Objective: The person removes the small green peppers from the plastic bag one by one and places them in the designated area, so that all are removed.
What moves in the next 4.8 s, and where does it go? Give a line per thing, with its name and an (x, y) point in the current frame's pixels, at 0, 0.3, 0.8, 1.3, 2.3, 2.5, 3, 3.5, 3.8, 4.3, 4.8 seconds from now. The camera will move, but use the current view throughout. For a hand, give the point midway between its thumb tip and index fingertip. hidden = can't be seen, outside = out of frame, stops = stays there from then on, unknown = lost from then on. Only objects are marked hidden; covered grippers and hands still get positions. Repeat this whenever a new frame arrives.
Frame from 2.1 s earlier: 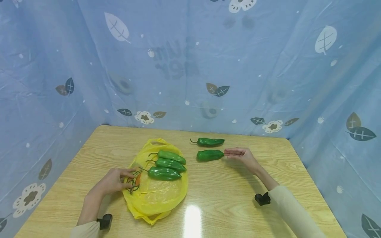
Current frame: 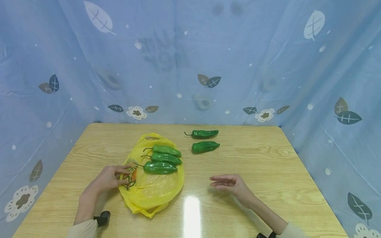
right hand: (216, 185) (216, 191) (206, 186) (197, 183) (172, 171) (167, 169) (161, 166) (166, 166) (164, 169) (163, 172) (167, 170)

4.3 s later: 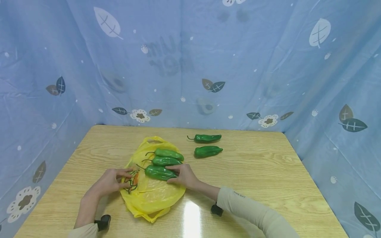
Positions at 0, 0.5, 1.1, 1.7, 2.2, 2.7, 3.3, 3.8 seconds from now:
green pepper: (161, 173) (163, 172) (168, 175) (177, 186) (188, 200) (204, 204) (215, 206) (220, 200)
right hand: (166, 176) (170, 174) (176, 175) (186, 186) (198, 199) (213, 203) (224, 206) (229, 200)

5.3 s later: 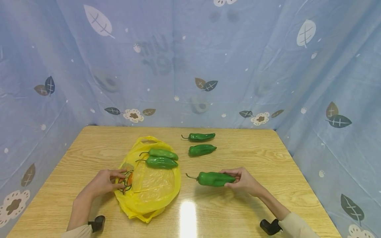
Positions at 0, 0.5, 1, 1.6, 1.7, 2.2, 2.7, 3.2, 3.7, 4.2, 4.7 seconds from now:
green pepper: (215, 179) (215, 173) (213, 170) (212, 161) (212, 161) (213, 158) (212, 157) (210, 158) stops
right hand: (224, 180) (222, 174) (220, 170) (220, 161) (220, 160) (220, 157) (219, 157) (217, 157) stops

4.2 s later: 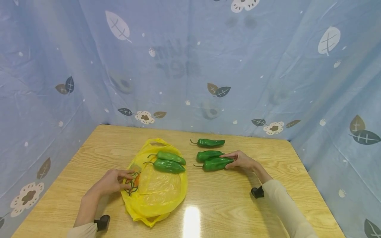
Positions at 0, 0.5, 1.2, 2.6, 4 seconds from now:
right hand: (225, 163) (225, 162) (232, 159) (233, 164) (211, 182)

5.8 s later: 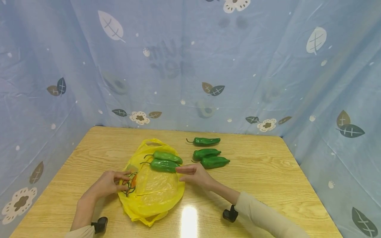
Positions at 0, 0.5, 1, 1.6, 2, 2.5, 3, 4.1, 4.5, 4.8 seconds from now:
right hand: (178, 175) (174, 173) (170, 175) (169, 176) (174, 169) (176, 167) (171, 171) (164, 171) (165, 171) (168, 169)

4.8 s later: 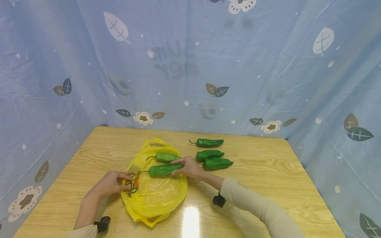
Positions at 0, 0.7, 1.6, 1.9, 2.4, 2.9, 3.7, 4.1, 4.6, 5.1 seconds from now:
green pepper: (166, 171) (178, 163) (201, 173) (204, 177) (208, 186) (213, 203) (223, 208) (222, 202) (222, 198) (222, 191)
right hand: (171, 170) (185, 163) (209, 173) (213, 178) (219, 187) (225, 203) (233, 208) (233, 202) (231, 198) (232, 191)

